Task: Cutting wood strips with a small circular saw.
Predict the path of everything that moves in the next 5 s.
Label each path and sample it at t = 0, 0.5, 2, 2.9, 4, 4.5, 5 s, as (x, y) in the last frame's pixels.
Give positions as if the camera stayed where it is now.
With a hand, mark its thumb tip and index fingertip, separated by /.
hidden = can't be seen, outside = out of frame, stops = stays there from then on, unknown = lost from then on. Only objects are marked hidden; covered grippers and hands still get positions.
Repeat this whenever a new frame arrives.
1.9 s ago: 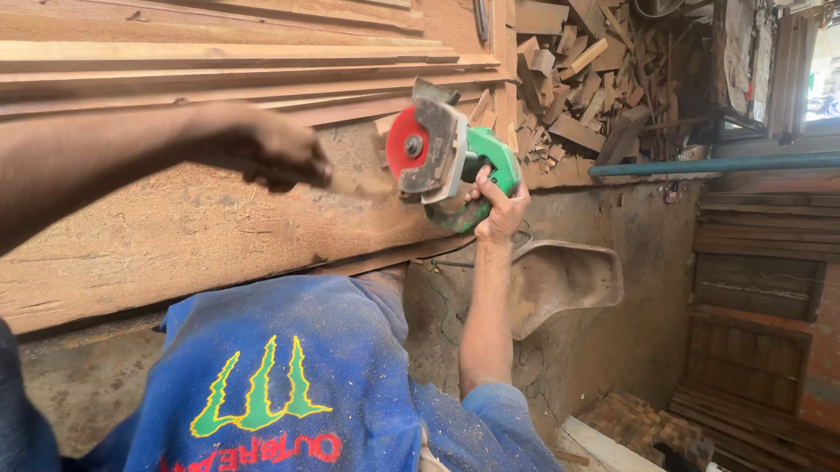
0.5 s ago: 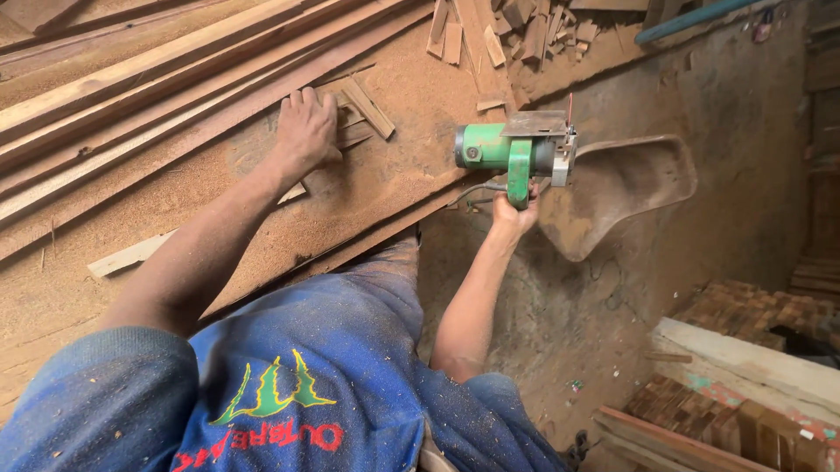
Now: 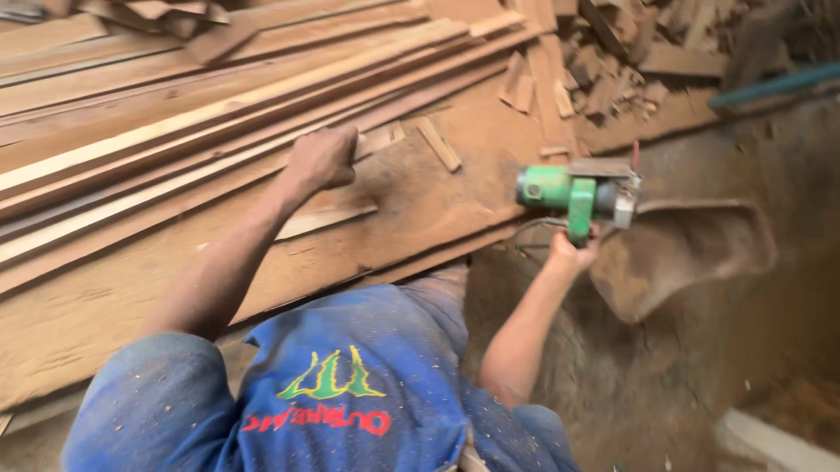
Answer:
green circular saw with red blade: (579, 195) (590, 198) (558, 213) (552, 208) (561, 187) (531, 190) (529, 193)
long pale wood strip: hidden hidden (236, 112) (238, 117) (110, 80) (197, 44) (306, 187)
left hand: (344, 161)/(344, 145) (192, 29)/(169, 11) (210, 117)/(189, 103) (254, 122)/(239, 119) (236, 44)/(230, 48) (210, 32)/(204, 41) (279, 197)/(277, 208)
right hand: (598, 226)/(598, 230) (608, 225)/(611, 232) (565, 249)/(559, 255) (554, 244)/(549, 244) (560, 219)/(554, 221) (536, 221)/(531, 216) (532, 229)/(527, 227)

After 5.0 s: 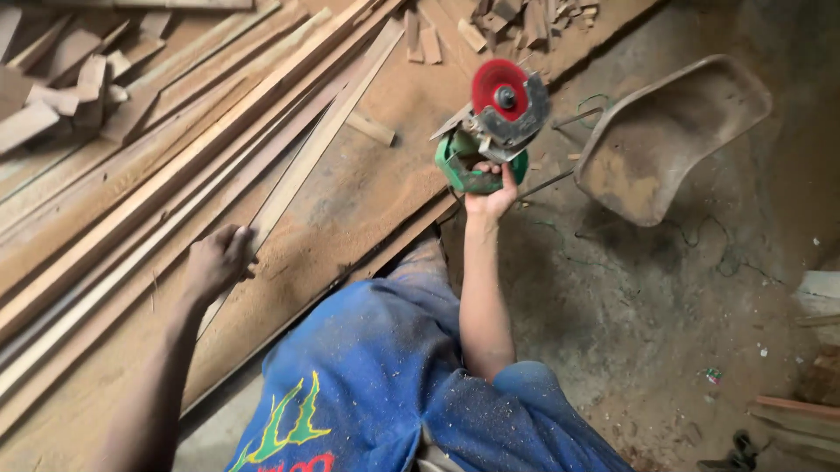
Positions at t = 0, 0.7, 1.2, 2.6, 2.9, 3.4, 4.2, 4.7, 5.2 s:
green circular saw with red blade: (492, 127) (497, 126) (495, 128) (497, 142) (495, 145) (497, 147) (491, 155) stops
long pale wood strip: (273, 210) (276, 199) (285, 207) (326, 216) (319, 206) (329, 215) (358, 212) (366, 202) (365, 202)
left hand: (247, 230)/(254, 239) (250, 229)/(259, 229) (271, 245)/(269, 211) (306, 235)/(316, 217) (312, 251)/(304, 208) (312, 228)/(324, 207) (361, 213)/(369, 186) (359, 211)/(366, 183) (353, 216)/(362, 186)
right hand: (508, 162)/(503, 162) (512, 161)/(507, 161) (511, 164)/(506, 161) (510, 177)/(512, 168) (510, 177)/(507, 172) (508, 179)/(507, 175) (511, 185)/(504, 184) (504, 187)/(500, 183) (501, 187)/(497, 186)

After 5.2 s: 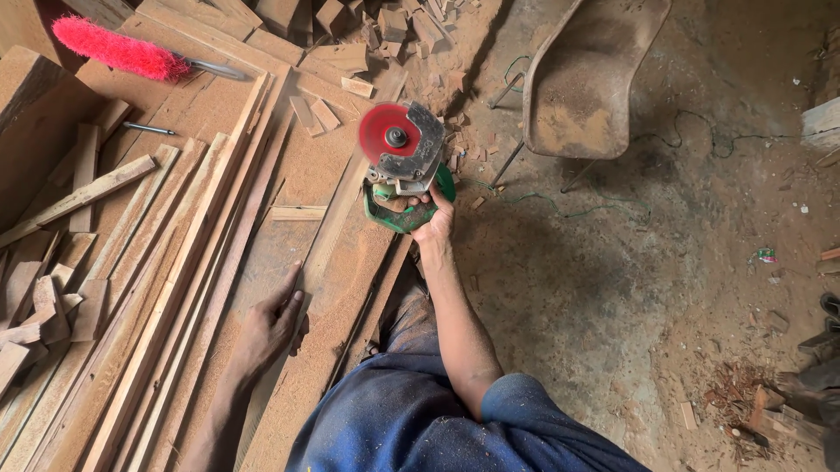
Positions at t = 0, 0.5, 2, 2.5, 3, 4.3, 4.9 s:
green circular saw with red blade: (407, 165) (406, 168) (398, 165) (402, 179) (405, 174) (324, 176) (354, 95)
long pale wood strip: (312, 275) (305, 291) (283, 335) (225, 349) (160, 366) (184, 350) (129, 352)
left hand: (300, 297)/(299, 265) (299, 311)/(295, 281) (267, 371)/(263, 344) unknown
right hand: (435, 181)/(431, 182) (435, 182)/(432, 180) (430, 178)/(428, 182) (434, 197)/(430, 199) (439, 193)/(429, 188) (347, 166)/(333, 130) (403, 91)/(393, 85)

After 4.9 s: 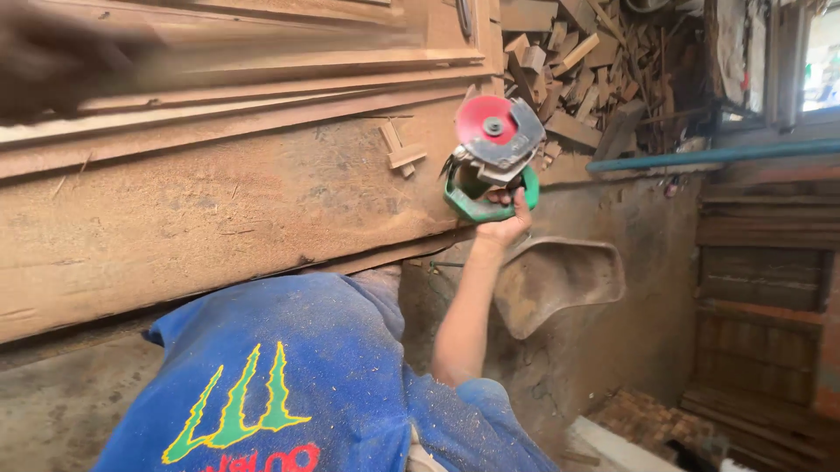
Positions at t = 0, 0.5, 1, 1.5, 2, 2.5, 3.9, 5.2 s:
green circular saw with red blade: (493, 155) (484, 172) (481, 173) (475, 191) (475, 196) (475, 194) (476, 194) (476, 180)
long pale wood strip: (164, 59) (237, 104) (295, 140) (342, 170) (383, 194) (381, 192) (337, 200) (181, 127)
right hand: (519, 191)/(516, 180) (494, 206)/(491, 201) (487, 209)/(484, 205) (485, 225)/(480, 217) (481, 227)/(477, 223) (479, 225)/(477, 223) (481, 225)/(475, 223) (498, 212)/(497, 205)

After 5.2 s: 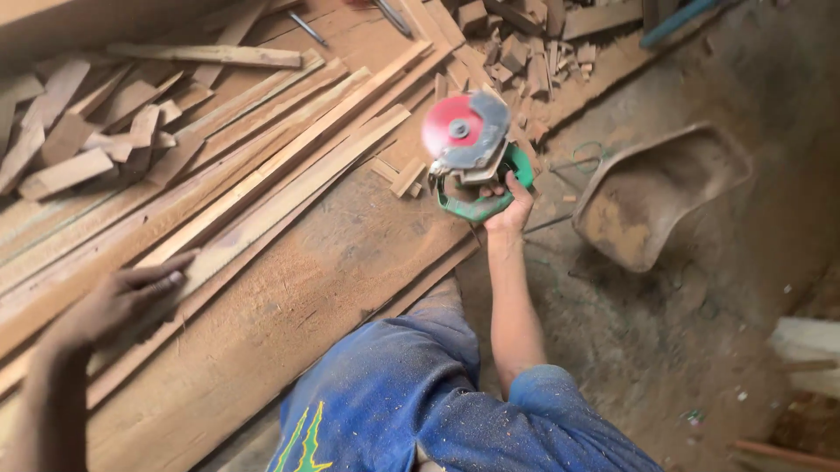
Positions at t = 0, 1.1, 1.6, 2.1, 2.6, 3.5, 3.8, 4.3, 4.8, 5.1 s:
green circular saw with red blade: (472, 155) (417, 161) (413, 149) (467, 135) (464, 139) (469, 165) stops
long pale wood strip: (203, 266) (208, 248) (234, 281) (143, 249) (17, 204) (384, 208) (382, 213) (378, 220) (366, 233) (361, 237)
left hand: (174, 285)/(192, 267) (196, 255)/(210, 237) (216, 290)/(233, 271) unknown
right hand: (510, 174)/(508, 167) (447, 162)/(451, 119) (449, 147)/(456, 122) (506, 160)/(494, 149) (495, 166)/(489, 159) (495, 190)/(489, 188) stops

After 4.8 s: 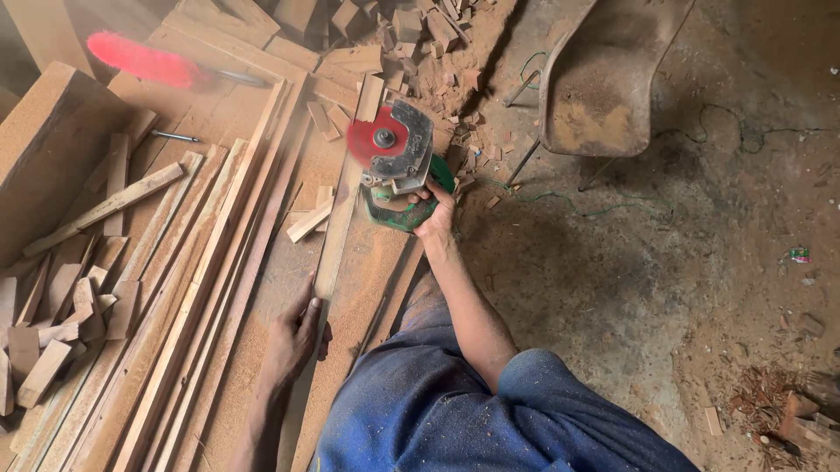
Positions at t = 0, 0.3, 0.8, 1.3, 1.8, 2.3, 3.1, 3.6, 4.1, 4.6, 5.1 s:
green circular saw with red blade: (396, 164) (396, 162) (397, 163) (396, 156) (373, 191) (322, 217) (307, 203) (369, 132) (384, 141) (394, 158) (392, 162)
long pale wood strip: (323, 282) (321, 288) (320, 290) (303, 319) (225, 343) (215, 352) (223, 374) (157, 409) (85, 447) (312, 274) (320, 246)
left hand: (317, 300)/(313, 273) (314, 313)/(311, 284) (312, 325)/(306, 300) (282, 368)/(283, 342) (214, 357)/(220, 341) (197, 365)/(212, 348) (212, 372)/(232, 359) (75, 401)/(100, 386) (93, 439)/(120, 425) (303, 291)/(305, 267) (315, 257)/(313, 230)
right hand: (429, 177)/(429, 178) (429, 177)/(428, 178) (429, 178)/(430, 180) (433, 168)/(429, 166) (403, 176)/(399, 157) (339, 206)/(320, 165) (327, 190)/(318, 157) (415, 129)/(406, 130) (422, 153)/(416, 155) (429, 171)/(422, 175) (423, 177)/(420, 181)

